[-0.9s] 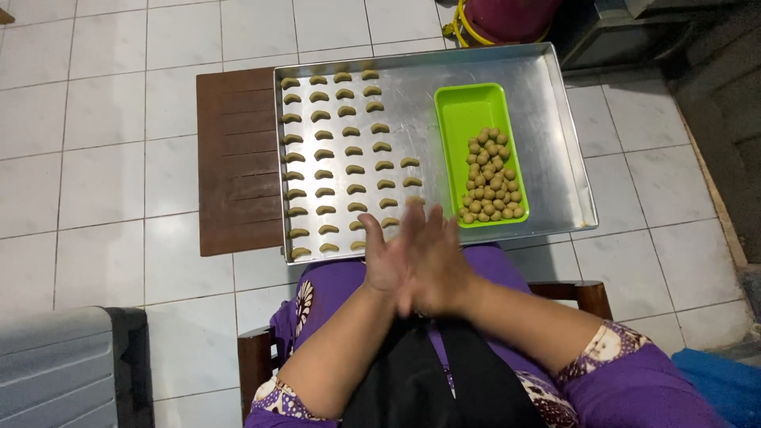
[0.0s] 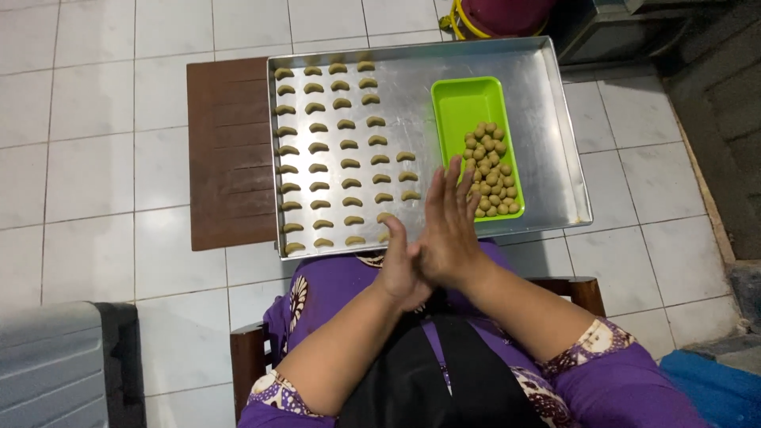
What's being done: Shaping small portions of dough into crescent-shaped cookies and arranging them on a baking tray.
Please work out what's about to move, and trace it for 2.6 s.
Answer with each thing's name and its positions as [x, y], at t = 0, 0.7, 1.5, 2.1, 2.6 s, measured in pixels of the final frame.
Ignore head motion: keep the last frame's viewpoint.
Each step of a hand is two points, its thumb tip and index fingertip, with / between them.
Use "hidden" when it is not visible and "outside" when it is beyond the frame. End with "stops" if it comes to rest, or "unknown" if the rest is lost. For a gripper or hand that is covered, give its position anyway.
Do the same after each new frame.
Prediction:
left hand: [372, 208]/[460, 204] [364, 215]/[448, 200] [344, 206]/[442, 202] [362, 214]/[439, 193] [365, 220]/[432, 195]
right hand: [404, 252]/[437, 169] [403, 262]/[431, 184] [438, 262]/[421, 178] [378, 307]/[391, 218] [388, 309]/[406, 224]

